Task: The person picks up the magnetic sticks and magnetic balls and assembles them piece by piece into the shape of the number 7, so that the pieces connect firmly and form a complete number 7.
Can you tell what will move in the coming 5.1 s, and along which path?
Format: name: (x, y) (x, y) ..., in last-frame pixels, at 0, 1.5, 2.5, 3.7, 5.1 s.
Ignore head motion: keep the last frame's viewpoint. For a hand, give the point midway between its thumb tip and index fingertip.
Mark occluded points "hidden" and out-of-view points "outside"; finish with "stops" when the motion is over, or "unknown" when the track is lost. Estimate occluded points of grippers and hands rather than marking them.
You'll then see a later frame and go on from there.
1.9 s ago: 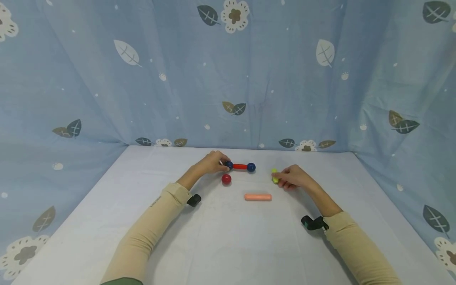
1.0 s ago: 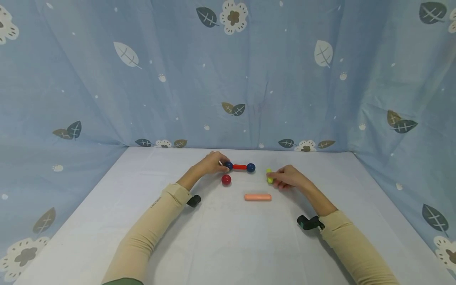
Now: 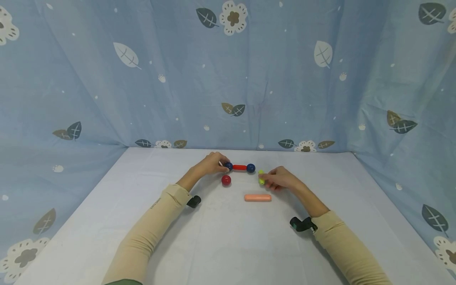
lime green magnetic stick: (261, 177) (256, 178) (252, 178) stops
right hand: (262, 181) (255, 182) (251, 181) (251, 181) (255, 182)

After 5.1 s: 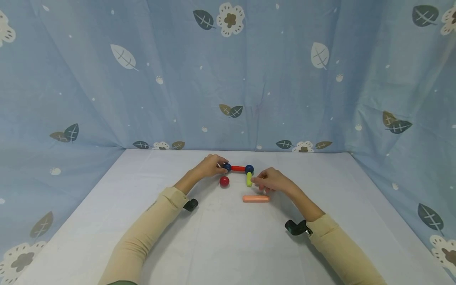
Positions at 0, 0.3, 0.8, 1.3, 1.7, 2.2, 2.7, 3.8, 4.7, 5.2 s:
left hand: (226, 168) (224, 168) (217, 170) (222, 178) (223, 183) (223, 184) (223, 187) (224, 188) (225, 191) (227, 191)
right hand: (253, 183) (255, 185) (257, 194) (256, 200) (257, 200) (257, 200) (257, 200) (257, 200) (256, 196) (255, 195)

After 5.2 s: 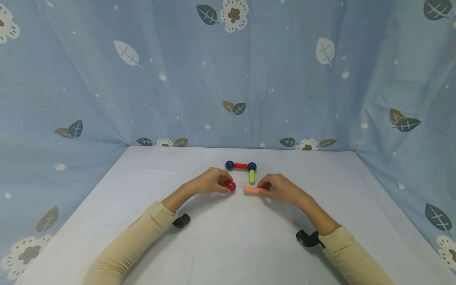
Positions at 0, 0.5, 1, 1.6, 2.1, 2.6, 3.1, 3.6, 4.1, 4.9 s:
red magnetic ball: (231, 187) (233, 187) (234, 188) (234, 189) (234, 189) (234, 190) (234, 191) (235, 192) stops
left hand: (230, 189) (231, 191) (232, 192) (232, 192) (232, 192) (233, 193) (233, 195) (234, 197) stops

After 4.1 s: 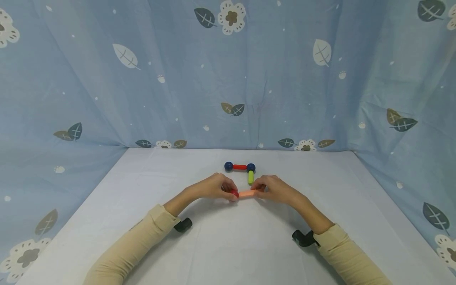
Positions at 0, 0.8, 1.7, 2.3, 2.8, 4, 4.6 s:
red magnetic ball: (234, 195) (234, 196) (235, 199) (236, 203) (240, 208) (248, 211) (249, 212)
left hand: (235, 199) (235, 200) (235, 203) (236, 206) (237, 207) (233, 186) (231, 164)
right hand: (252, 194) (253, 195) (263, 197) (261, 199) (257, 198) (251, 196) (250, 195)

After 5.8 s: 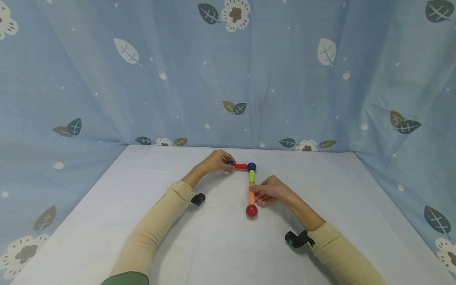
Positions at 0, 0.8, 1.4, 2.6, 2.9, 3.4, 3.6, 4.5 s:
left hand: (233, 167) (234, 167) (234, 167) (248, 175) (250, 178) stops

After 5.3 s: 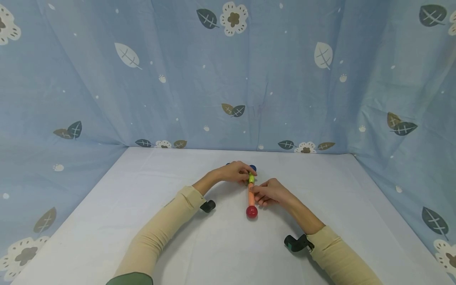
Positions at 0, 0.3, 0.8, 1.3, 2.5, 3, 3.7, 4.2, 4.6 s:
red stick with two blue balls: (242, 168) (241, 168) (240, 168) (239, 168) (240, 168) (241, 169) (237, 162) stops

